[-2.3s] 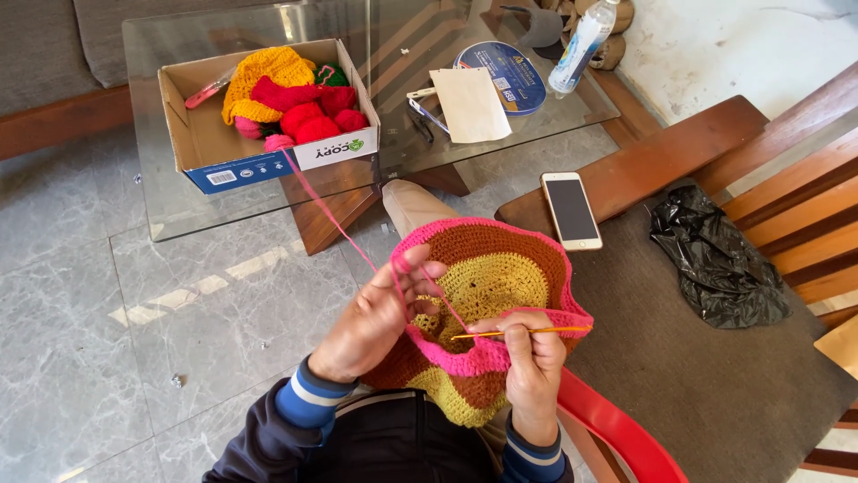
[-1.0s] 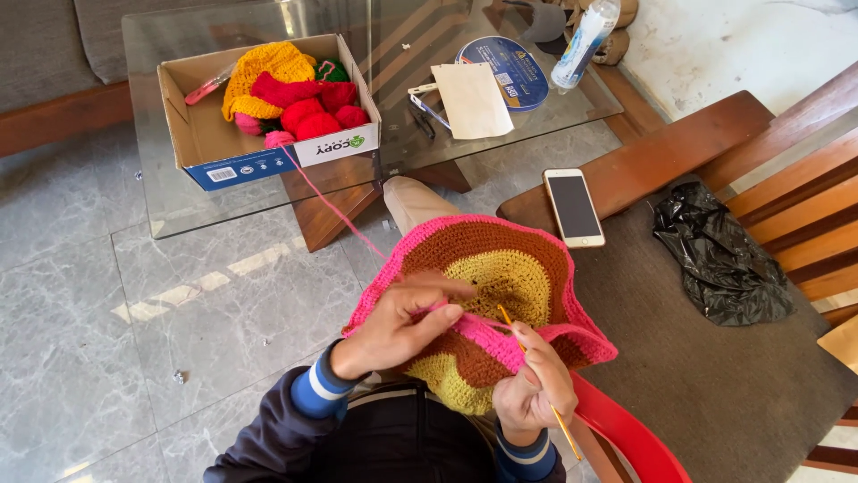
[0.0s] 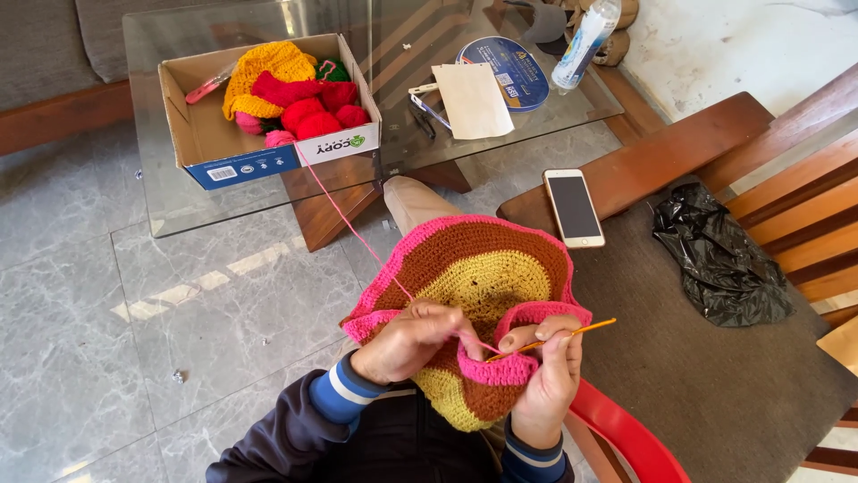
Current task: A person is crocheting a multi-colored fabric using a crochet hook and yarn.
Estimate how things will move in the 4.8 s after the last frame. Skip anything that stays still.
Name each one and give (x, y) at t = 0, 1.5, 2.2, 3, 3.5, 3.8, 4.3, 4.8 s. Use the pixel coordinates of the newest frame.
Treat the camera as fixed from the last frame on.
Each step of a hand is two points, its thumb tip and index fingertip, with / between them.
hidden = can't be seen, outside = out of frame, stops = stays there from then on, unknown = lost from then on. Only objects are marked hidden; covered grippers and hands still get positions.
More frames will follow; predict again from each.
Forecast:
orange crochet hook: (550, 341) (520, 361) (541, 348) (528, 373) (499, 359) (524, 365) (528, 358) (510, 348)
left hand: (460, 314)/(478, 351) (448, 329)/(434, 317) (465, 349)/(428, 328) (459, 330)/(459, 307) (457, 322)/(419, 244) (437, 290)/(432, 269) (479, 330)/(451, 248) (461, 304)/(464, 306)
right hand: (563, 332)/(540, 336) (513, 359)/(505, 347) (539, 344)/(526, 341) (510, 360)/(513, 349) (479, 342)/(485, 334) (497, 346)/(502, 333) (502, 342)/(504, 330) (490, 335)/(496, 323)

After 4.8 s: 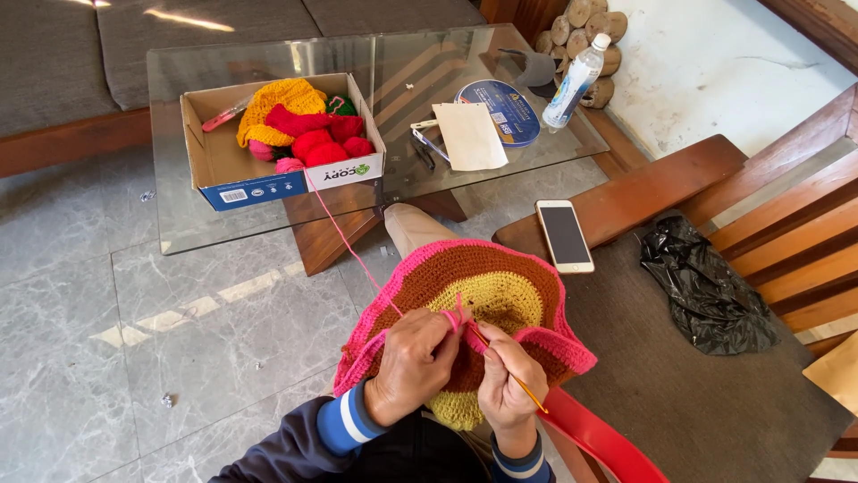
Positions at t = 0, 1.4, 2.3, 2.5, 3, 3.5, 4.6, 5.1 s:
orange crochet hook: (509, 366) (507, 358) (541, 358) (509, 372) (510, 375) (539, 369) (534, 375) (520, 349)
left hand: (463, 323)/(466, 325) (472, 341)/(460, 283) (463, 346)/(471, 308) (465, 341)/(462, 302) (456, 344)/(456, 313) (457, 342)/(446, 334) (464, 347)/(463, 292) (474, 364)/(480, 318)
right hand: (491, 353)/(496, 343) (497, 346)/(498, 335) (538, 348)/(527, 349) (493, 354)/(497, 352) (496, 368)/(498, 356) (530, 358)/(519, 357) (526, 361)/(521, 355) (514, 344)/(501, 340)

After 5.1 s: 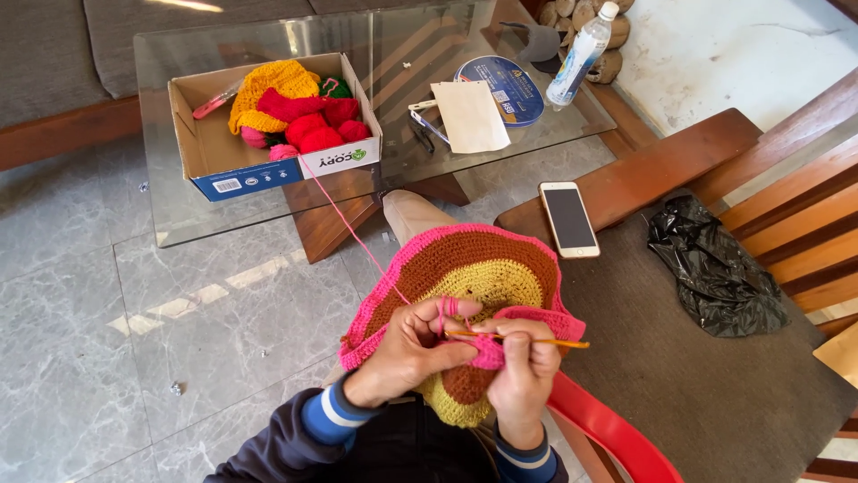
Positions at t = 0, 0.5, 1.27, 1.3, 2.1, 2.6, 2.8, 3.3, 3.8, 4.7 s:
orange crochet hook: (520, 338) (532, 342) (530, 369) (532, 370) (525, 341) (527, 348) (537, 351) (519, 369) (536, 337) (527, 366)
small pink yarn ball: (283, 152) (283, 152) (283, 152) (283, 152) (283, 152) (277, 154) (259, 157) (244, 158) stops
left hand: (473, 354)/(478, 307) (434, 348)/(456, 286) (465, 347)/(470, 287) (465, 347)/(470, 288) (457, 341)/(465, 331) (422, 327)/(440, 279) (454, 318)/(439, 310) (477, 354)/(462, 275) (464, 356)/(474, 302) (454, 325)/(449, 306)
right hand: (514, 333)/(500, 329) (537, 339)/(519, 339) (522, 357)/(520, 350) (525, 358)/(521, 352) (527, 336)/(511, 336) (531, 345)/(515, 348) (543, 348)/(524, 351) (505, 355)/(511, 343) (548, 330)/(526, 333) (517, 353)/(515, 346)

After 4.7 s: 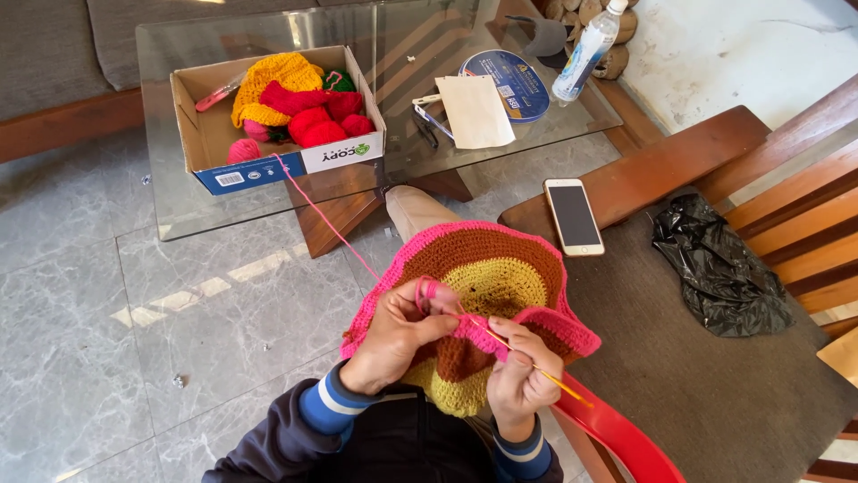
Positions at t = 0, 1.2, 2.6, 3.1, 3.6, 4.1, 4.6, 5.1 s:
orange crochet hook: (531, 362) (523, 362) (528, 378) (539, 373) (540, 361) (538, 359) (535, 352) (531, 328)
left hand: (458, 321)/(453, 301) (467, 344)/(457, 264) (473, 344)/(476, 292) (458, 339)/(465, 297) (455, 350)/(474, 311) (473, 349)/(474, 286) (450, 352)/(463, 316) (472, 343)/(473, 288)
right hand: (521, 350)/(519, 343) (517, 352)/(512, 342) (517, 373)/(518, 357) (533, 367)/(524, 353) (530, 352)/(521, 350) (532, 352)/(521, 344) (535, 349)/(521, 346) (531, 323)/(518, 326)

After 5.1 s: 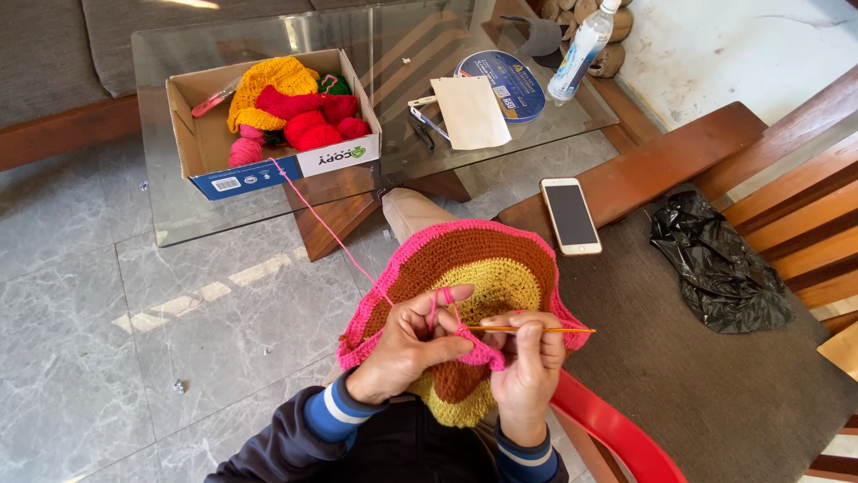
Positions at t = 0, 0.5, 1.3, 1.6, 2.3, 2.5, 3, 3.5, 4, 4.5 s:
orange crochet hook: (530, 329) (504, 327) (521, 339) (517, 332) (505, 343) (510, 338) (520, 319) stops
left hand: (471, 346)/(471, 289) (479, 350)/(457, 325) (477, 347)/(468, 276) (467, 331)/(456, 274) (468, 336)/(460, 274) (469, 339)/(463, 277) (460, 332)/(459, 303) (461, 337)/(463, 314) stops
right hand: (530, 324)/(516, 327) (502, 323)/(490, 318) (518, 336)/(507, 325) (513, 328)/(504, 320) (496, 341)/(492, 327) (503, 334)/(492, 321) (521, 316)/(505, 317) stops

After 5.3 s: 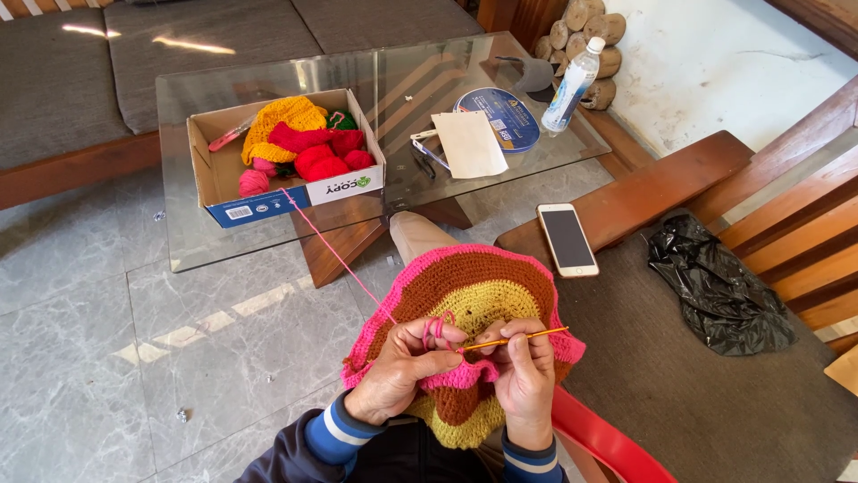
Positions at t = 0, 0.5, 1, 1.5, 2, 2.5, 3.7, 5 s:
orange crochet hook: (512, 339) (520, 343) (523, 346) (542, 360) (557, 397) (558, 404) (542, 418) (518, 369)
pink, brown and yellow crocheted fabric: (464, 335) (464, 335) (466, 335) (469, 333) (485, 335) (490, 339) (482, 339) (469, 341)
left hand: (461, 358)/(464, 337) (459, 361)/(464, 338) (457, 361)/(467, 335) (467, 356)/(468, 354) (488, 356)/(469, 373) (494, 357)/(471, 376) (484, 354)/(462, 379) (468, 335)/(468, 347)
right hand: (516, 337)/(504, 337) (524, 342)/(511, 339) (526, 345)/(514, 344) (538, 357)/(526, 352) (540, 388)/(531, 380) (536, 389)/(534, 380) (519, 406)/(518, 394) (510, 361)/(503, 355)

